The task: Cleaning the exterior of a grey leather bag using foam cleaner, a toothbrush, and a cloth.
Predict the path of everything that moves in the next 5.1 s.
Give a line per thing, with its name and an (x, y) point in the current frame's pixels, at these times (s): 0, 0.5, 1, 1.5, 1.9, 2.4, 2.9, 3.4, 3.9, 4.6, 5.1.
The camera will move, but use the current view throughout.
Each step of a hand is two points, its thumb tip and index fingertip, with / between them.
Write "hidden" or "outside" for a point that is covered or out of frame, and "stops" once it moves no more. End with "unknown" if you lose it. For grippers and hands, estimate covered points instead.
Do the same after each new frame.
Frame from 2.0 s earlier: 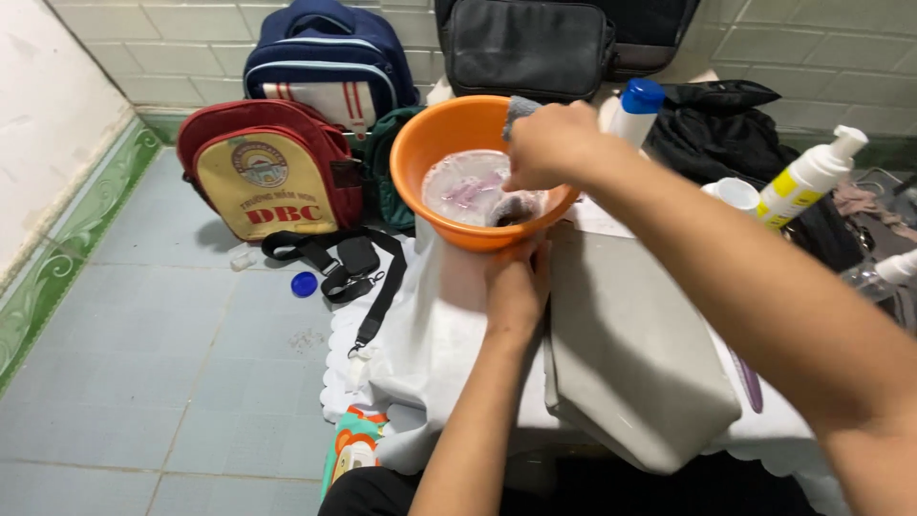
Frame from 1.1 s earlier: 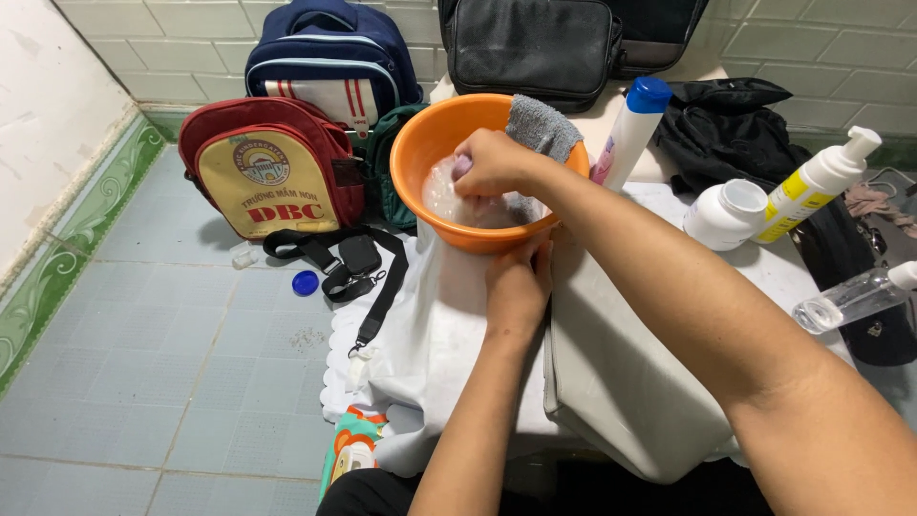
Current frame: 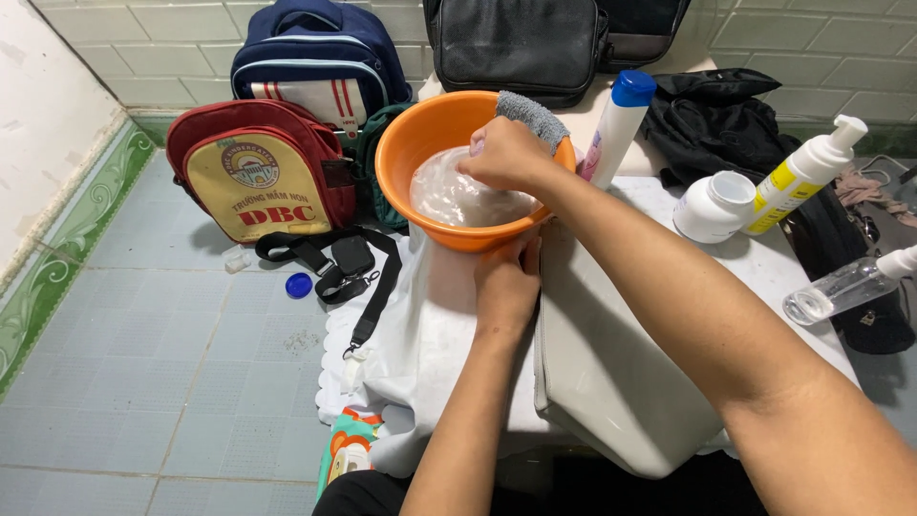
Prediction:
grey leather bag: (619, 358) (619, 358) (619, 358) (619, 358) (619, 358) (619, 358) (619, 358) (619, 358) (642, 355) stops
pink and grey cleaning cloth: (477, 149) (480, 139) (481, 143) (472, 150) (475, 152) (486, 131) (638, 212) (574, 227) (564, 227) (558, 255) (574, 242)
left hand: (535, 238)/(538, 246) (536, 238)/(536, 254) (533, 240)/(537, 251) (533, 237)/(535, 245) (538, 255)/(536, 263) (533, 233)/(532, 253) (531, 226)/(529, 256) (539, 266)/(518, 269) (603, 447)/(541, 337) (598, 435)/(541, 337) (601, 438)/(543, 337)
right hand: (464, 165)/(478, 172) (486, 153)/(479, 163) (489, 143)/(484, 166) (478, 155)/(481, 169) (481, 151)/(485, 174) (468, 173)/(485, 143) (626, 232)/(636, 178) (572, 235)/(566, 231) (569, 237)/(553, 230) (570, 260)/(552, 257) (580, 244)/(561, 235)

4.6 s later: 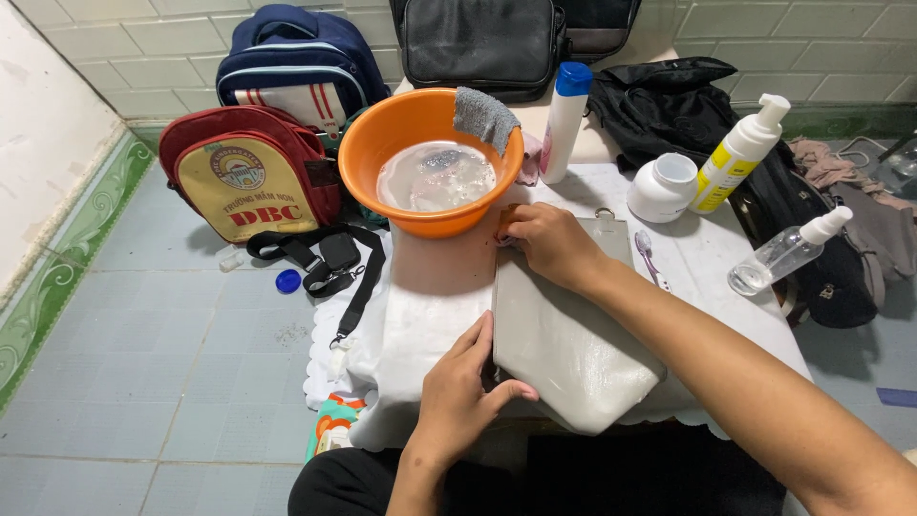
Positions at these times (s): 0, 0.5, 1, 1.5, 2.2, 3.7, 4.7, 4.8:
pink and grey cleaning cloth: (509, 236) (523, 224) (523, 230) (537, 221) (502, 304) (588, 247) (560, 310) (561, 322)
right hand: (520, 241)/(504, 238) (530, 226)/(511, 217) (523, 235)/(508, 226) (534, 231)/(525, 215) (519, 303)/(493, 305) (590, 252)/(576, 225) (572, 316)/(549, 305) (573, 327)/(551, 316)

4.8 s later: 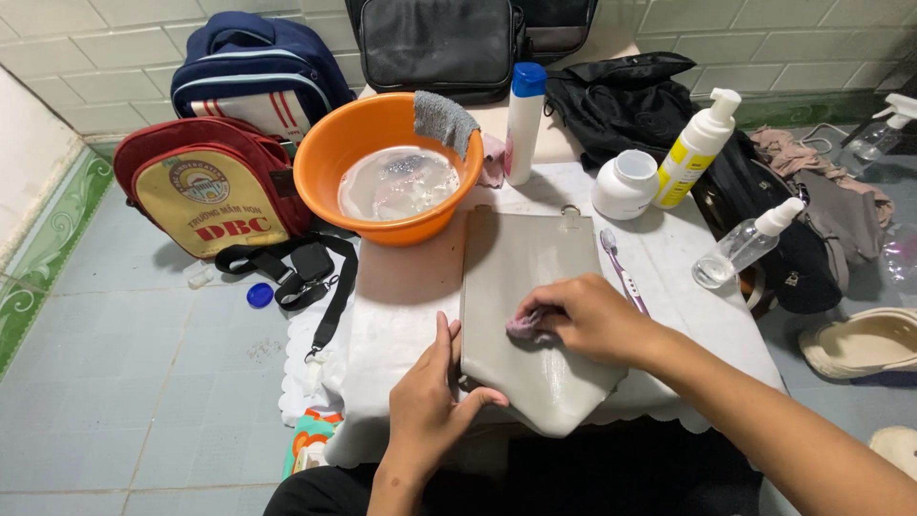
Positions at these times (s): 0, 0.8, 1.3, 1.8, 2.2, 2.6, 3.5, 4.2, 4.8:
pink and grey cleaning cloth: (529, 324) (546, 506) (640, 375) (654, 284) (633, 303) (613, 317) (594, 192) (557, 233) (544, 230)
right hand: (540, 329)/(518, 319) (561, 501)/(549, 501) (673, 368)/(640, 316) (686, 345)/(660, 244) (654, 357)/(634, 249) (634, 366)/(616, 266) (599, 185)/(591, 173) (567, 240)/(548, 234) (552, 232)/(542, 234)

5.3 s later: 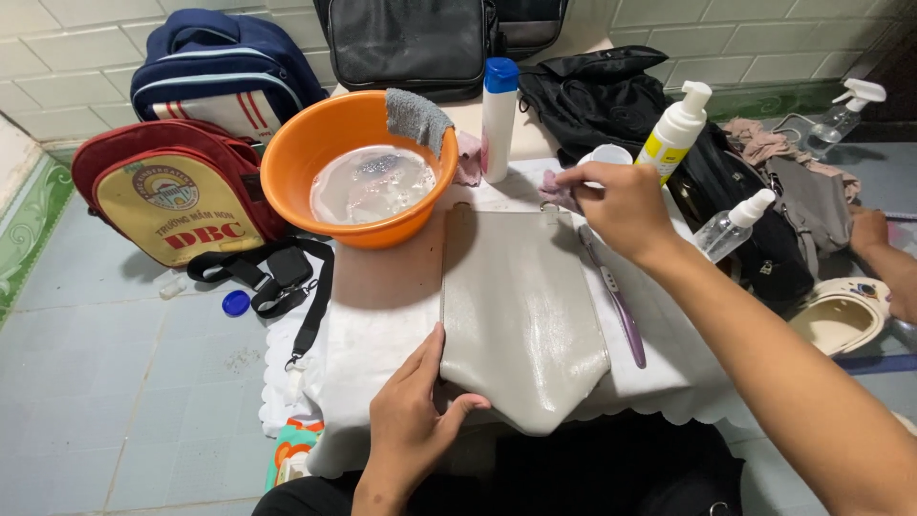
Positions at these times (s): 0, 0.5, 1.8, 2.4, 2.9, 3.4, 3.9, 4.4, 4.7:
pink and grey cleaning cloth: (560, 189) (546, 219) (616, 308) (618, 262) (560, 249) (564, 306) (571, 366) (575, 369) (559, 401)
right hand: (567, 188)/(556, 177) (558, 220)/(546, 216) (628, 312)/(627, 289) (636, 261)/(631, 240) (572, 249)/(552, 239) (577, 318)/(559, 300) (590, 382)/(562, 366) (590, 393)/(577, 366) (569, 421)/(569, 396)

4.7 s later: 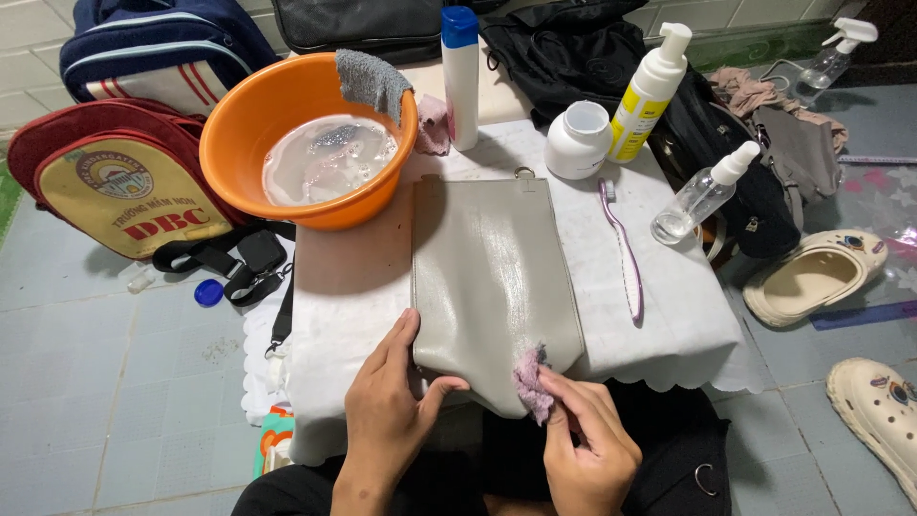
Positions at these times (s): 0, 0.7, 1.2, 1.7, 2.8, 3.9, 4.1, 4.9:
grey leather bag: (493, 291) (495, 290) (495, 291) (503, 285) stops
pink and grey cleaning cloth: (534, 381) (552, 410) (532, 502) (618, 488) (627, 419) (598, 398) stops
left hand: (467, 380)/(411, 318) (466, 384)/(412, 316) (465, 389)/(414, 316) (537, 422)/(471, 317) (518, 409)/(403, 319) (554, 375)/(469, 334) (547, 363)/(455, 332) (489, 331)/(439, 336)
right hand: (545, 401)/(544, 377) (562, 413)/(561, 387) (557, 509)/(548, 499) (636, 485)/(609, 463) (628, 404)/(597, 318) (591, 385)/(582, 312) (587, 374)/(589, 316) (589, 376)/(604, 318)

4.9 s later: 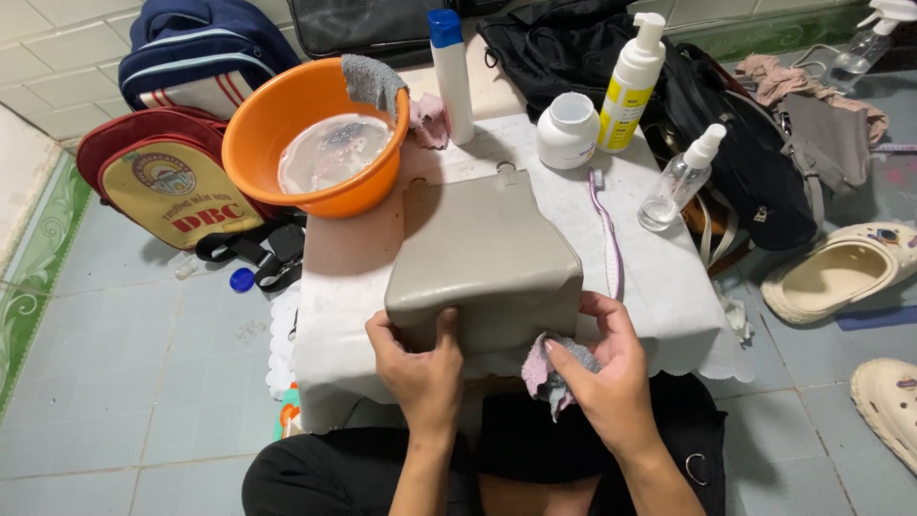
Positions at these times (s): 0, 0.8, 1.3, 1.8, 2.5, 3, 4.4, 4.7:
grey leather bag: (480, 265) (428, 271) (422, 268) (390, 245) (386, 246) (313, 266) (362, 321) (364, 322)
pink and grey cleaning cloth: (555, 371) (606, 411) (592, 439) (542, 410) (421, 355) (551, 364) (563, 349) (565, 349)
left hand: (457, 308)/(415, 312) (339, 284)/(343, 284) (302, 293)/(326, 284) (273, 295)/(312, 270) (269, 294)/(313, 270) (269, 383)/(215, 366) (216, 406)/(237, 379) (217, 403)/(238, 379)
right hand: (551, 351)/(570, 298) (604, 399)/(624, 357) (586, 413)/(592, 403) (537, 372)/(528, 360) (410, 319)/(416, 344) (556, 302)/(561, 330) (544, 296)/(556, 324) (546, 296)/(556, 324)

